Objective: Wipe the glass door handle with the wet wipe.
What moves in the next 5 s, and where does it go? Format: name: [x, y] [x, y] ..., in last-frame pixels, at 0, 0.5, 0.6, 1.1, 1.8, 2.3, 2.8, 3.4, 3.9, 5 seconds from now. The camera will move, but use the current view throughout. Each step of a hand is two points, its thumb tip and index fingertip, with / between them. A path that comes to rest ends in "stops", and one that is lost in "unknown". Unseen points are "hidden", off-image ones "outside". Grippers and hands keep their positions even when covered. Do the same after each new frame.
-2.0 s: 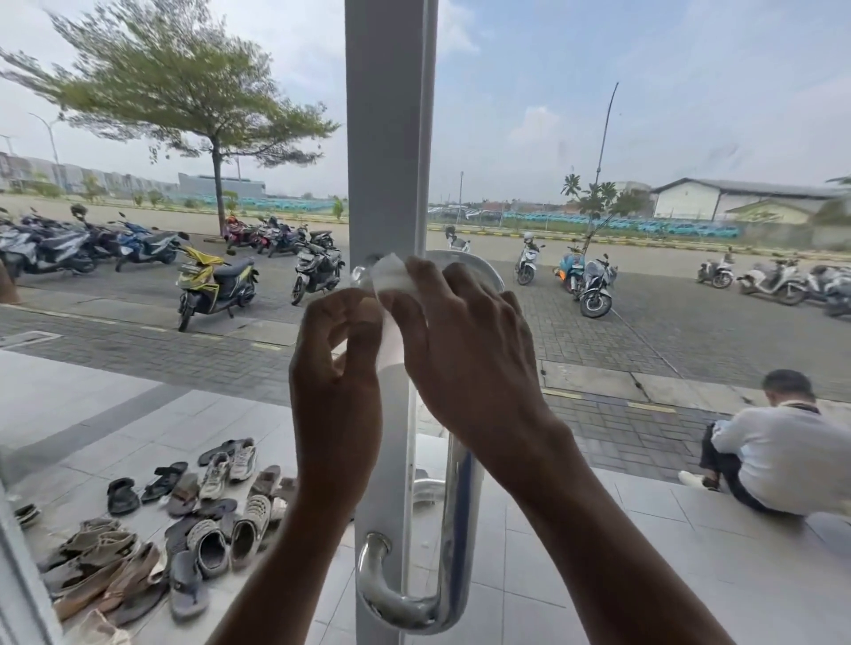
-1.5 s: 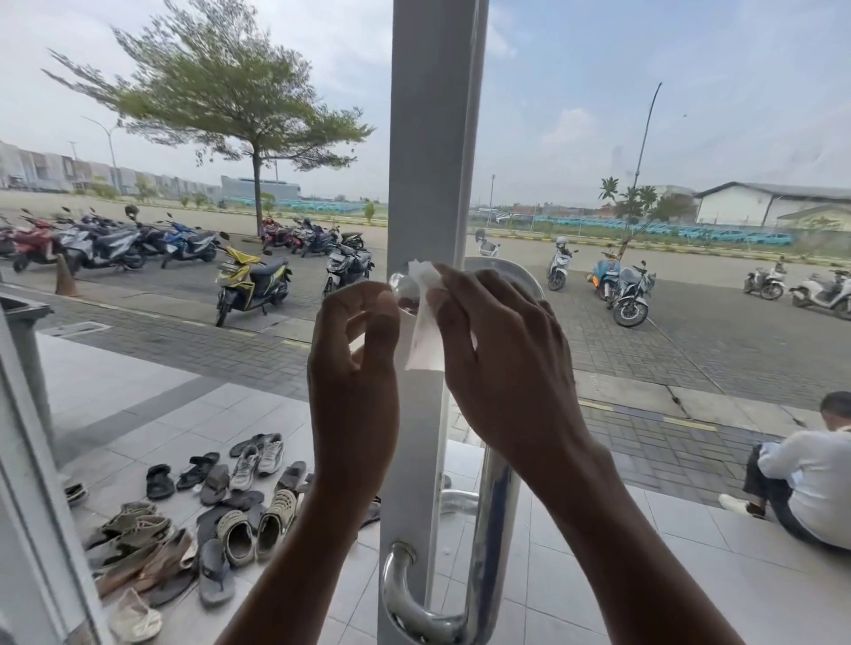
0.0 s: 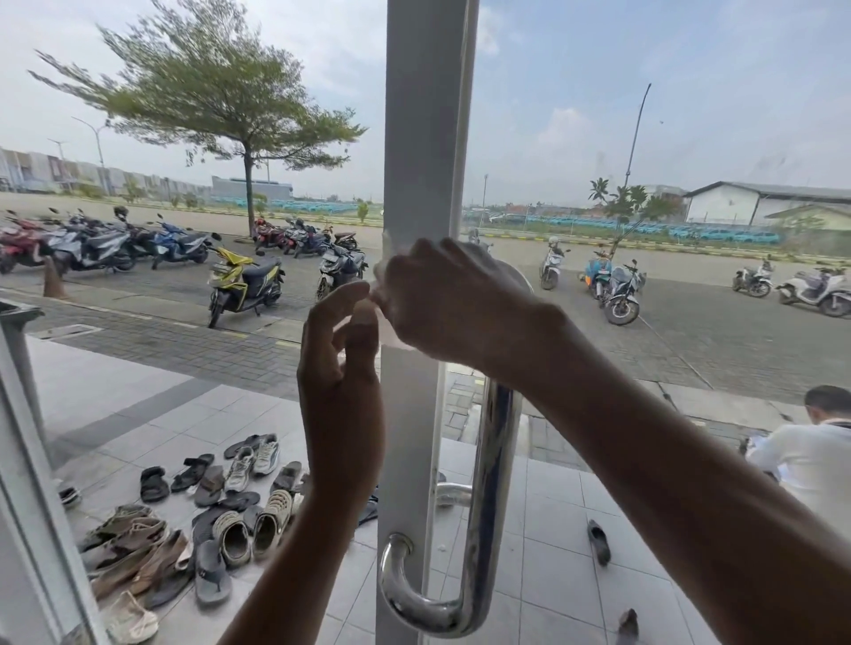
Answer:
white wet wipe: [390, 332] [400, 315] [410, 317] [483, 334] [422, 286] [407, 318] [472, 353] [491, 307] [516, 398] [462, 580]
left hand: [362, 309]/[370, 286] [368, 311]/[375, 291] [374, 306]/[385, 283] [417, 313]/[423, 288] [417, 309]/[423, 276] [411, 317]/[395, 285] [450, 336]/[436, 296] [453, 357]/[413, 325] [465, 403]/[484, 400] [416, 545]/[434, 531]
right hand: [372, 282]/[389, 297] [403, 274]/[399, 270] [415, 285]/[420, 273] [494, 299]/[467, 338] [410, 266]/[402, 269] [398, 305]/[371, 272] [474, 321]/[440, 301] [469, 300]/[455, 309] [488, 393]/[473, 411] [453, 582]/[449, 549]

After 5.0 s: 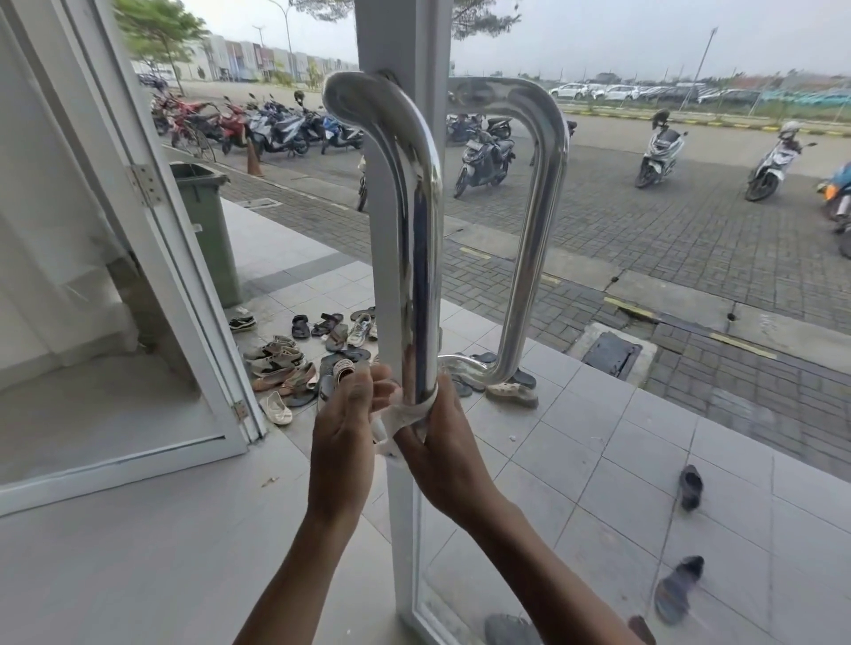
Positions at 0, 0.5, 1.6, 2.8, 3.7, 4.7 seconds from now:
white wet wipe: [402, 418] [422, 474] [402, 375] [394, 415] hidden hidden
left hand: [356, 373]/[388, 371] [357, 376]/[387, 383] [320, 396]/[337, 399] [322, 412]/[340, 415] [322, 406]/[340, 409] [314, 393]/[331, 395]
right hand: [390, 416]/[399, 390] [422, 473]/[421, 436] [386, 411]/[378, 389] [379, 448]/[396, 438] [364, 425]/[359, 428] [371, 387]/[361, 399]

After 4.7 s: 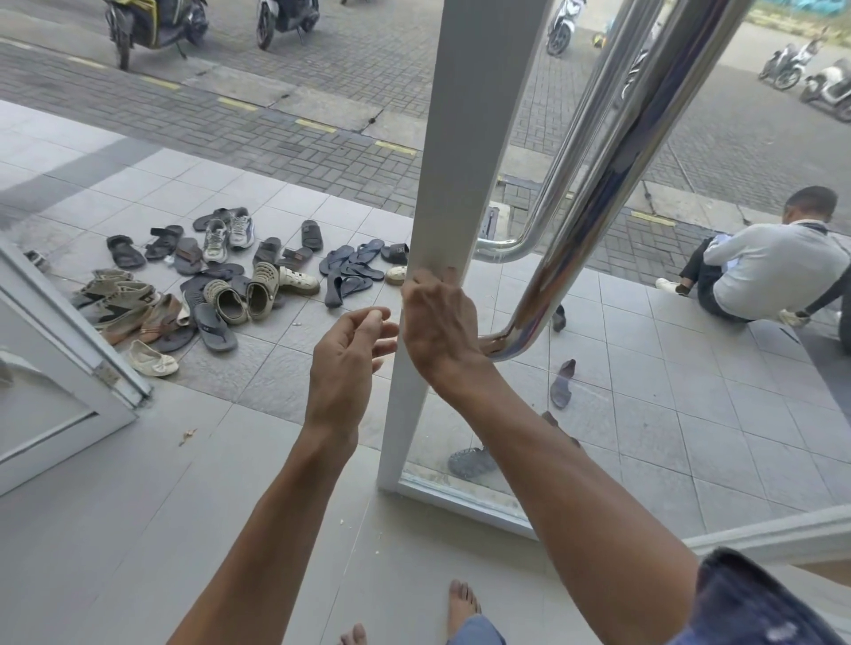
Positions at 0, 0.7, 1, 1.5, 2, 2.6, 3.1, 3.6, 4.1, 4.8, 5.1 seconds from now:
white wet wipe: hidden [404, 310] [414, 313] [431, 318] [440, 308] [444, 317] [427, 324] [454, 329] [447, 319] [444, 328] [480, 338]
left hand: [373, 314]/[390, 311] [388, 322]/[403, 322] [381, 327]/[397, 326] [435, 317]/[452, 344] [412, 284]/[455, 309] [447, 290]/[450, 306] [435, 316]/[471, 338] [420, 330]/[453, 333] [415, 350]/[417, 349] [399, 359]/[404, 347] [418, 360]/[426, 351]
right hand: [424, 291]/[412, 307] [422, 294]/[414, 303] [421, 332]/[409, 339] [474, 363]/[452, 323] [514, 360]/[499, 313] [497, 350]/[475, 320] [503, 371]/[480, 352] [500, 381]/[488, 358] [450, 322]/[434, 313] [476, 299]/[436, 315] [504, 313]/[479, 334]

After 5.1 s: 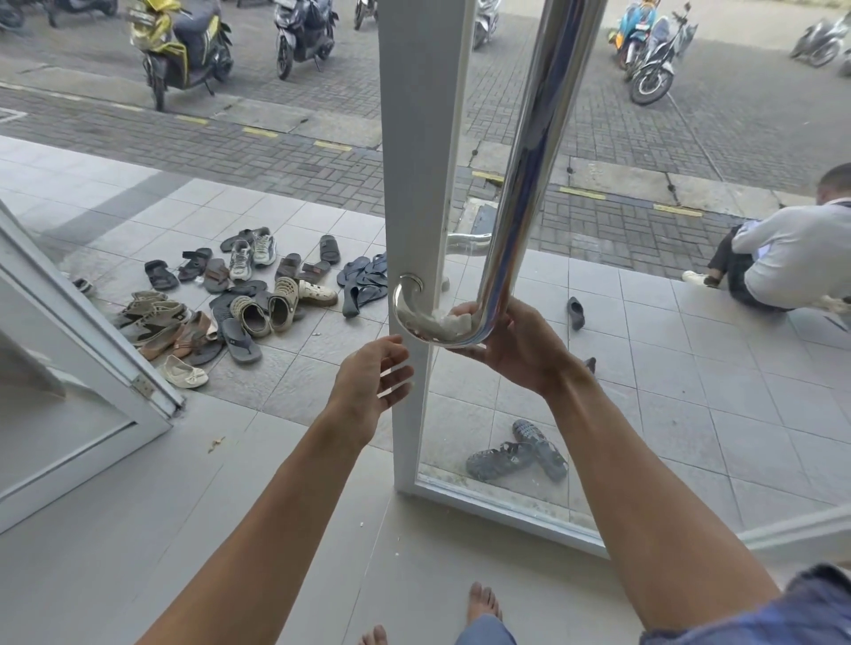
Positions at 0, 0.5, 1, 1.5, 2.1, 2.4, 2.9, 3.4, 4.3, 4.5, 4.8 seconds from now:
white wet wipe: [452, 324] [461, 317] [499, 331] [506, 306] [563, 151] outside outside outside outside outside outside
left hand: [398, 349]/[405, 340] [399, 341]/[411, 332] [405, 326]/[413, 316] [418, 288]/[423, 277] [473, 161]/[483, 148] [484, 78]/[490, 63] outside outside outside outside outside
right hand: [474, 299]/[450, 320] [494, 294]/[460, 312] [509, 339]/[477, 321] [493, 314]/[504, 285] [565, 155]/[530, 165] outside [568, 34]/outside outside outside outside outside

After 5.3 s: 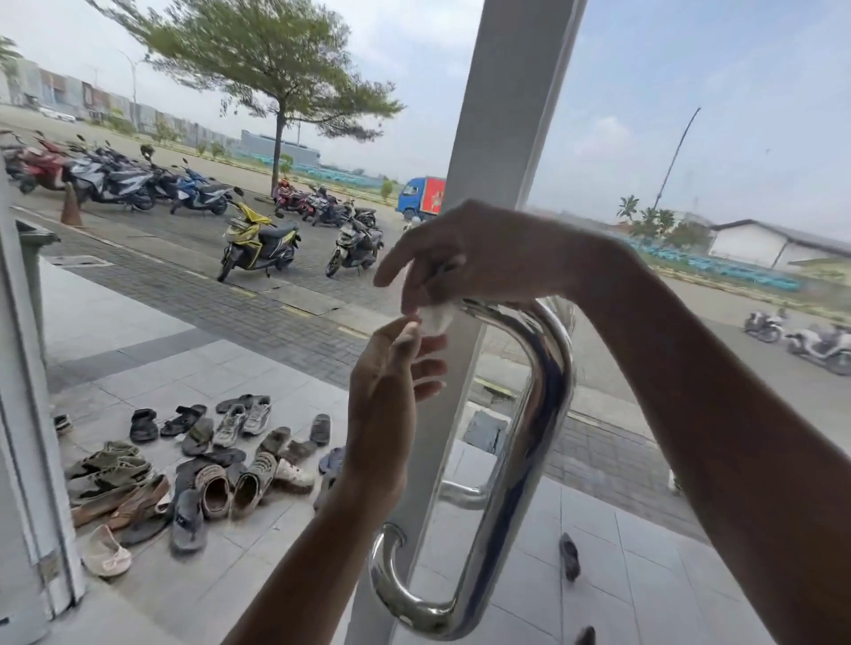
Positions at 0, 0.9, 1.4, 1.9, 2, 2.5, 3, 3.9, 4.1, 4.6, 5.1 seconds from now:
white wet wipe: [436, 314] [427, 297] [431, 295] [430, 300] [432, 302] [496, 311] [539, 449] [434, 587] [410, 585] [403, 553] [400, 566]
left hand: [408, 326]/[431, 316] [447, 312]/[456, 309] [427, 289]/[472, 306] [452, 315]/[460, 292] [455, 319]/[452, 284] [510, 360]/[485, 304] [522, 487]/[523, 438] [424, 624]/[440, 603] [392, 594]/[405, 573] [389, 556]/[407, 539] [389, 554]/[390, 549]
right hand: [426, 294]/[383, 283] [520, 268]/[490, 248] [547, 288]/[523, 268] [559, 322]/[538, 306] [561, 321]/[540, 306] [545, 332]/[529, 316] [552, 405]/[535, 388] [502, 519]/[480, 502] [493, 538]/[473, 516] [484, 549]/[463, 534] [414, 557]/[399, 558]

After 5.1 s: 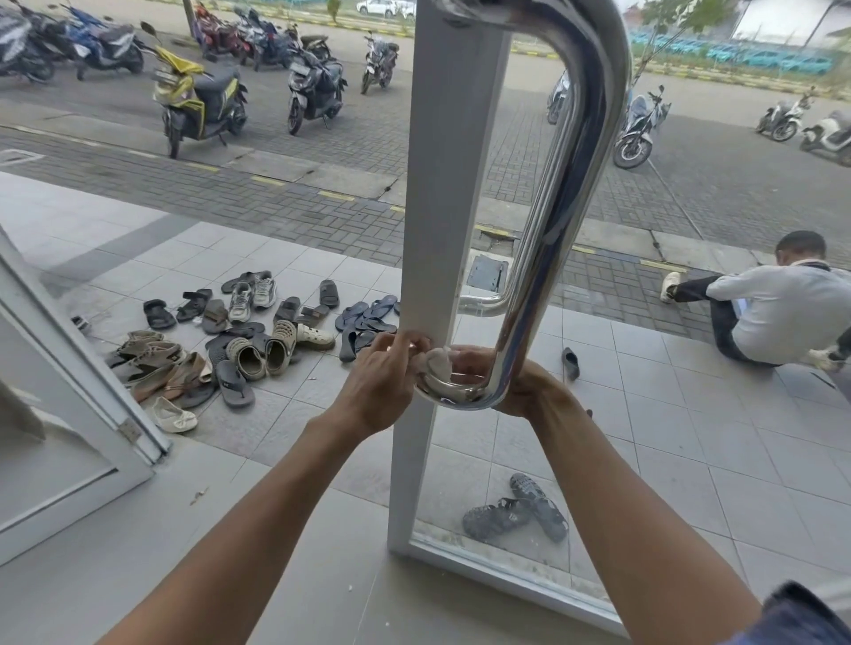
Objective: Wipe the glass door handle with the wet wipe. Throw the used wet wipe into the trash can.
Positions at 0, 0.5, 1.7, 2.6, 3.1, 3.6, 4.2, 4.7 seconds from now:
white wet wipe: [435, 363] [438, 355] [450, 420] [460, 532] outside hidden hidden hidden
left hand: [423, 354]/[423, 351] [390, 349]/[392, 336] [399, 387]/[404, 379] [432, 508]/[439, 517] outside unknown
right hand: [446, 353]/[432, 359] [434, 369]/[437, 376] [459, 392]/[446, 410] [469, 525]/[464, 514] outside unknown

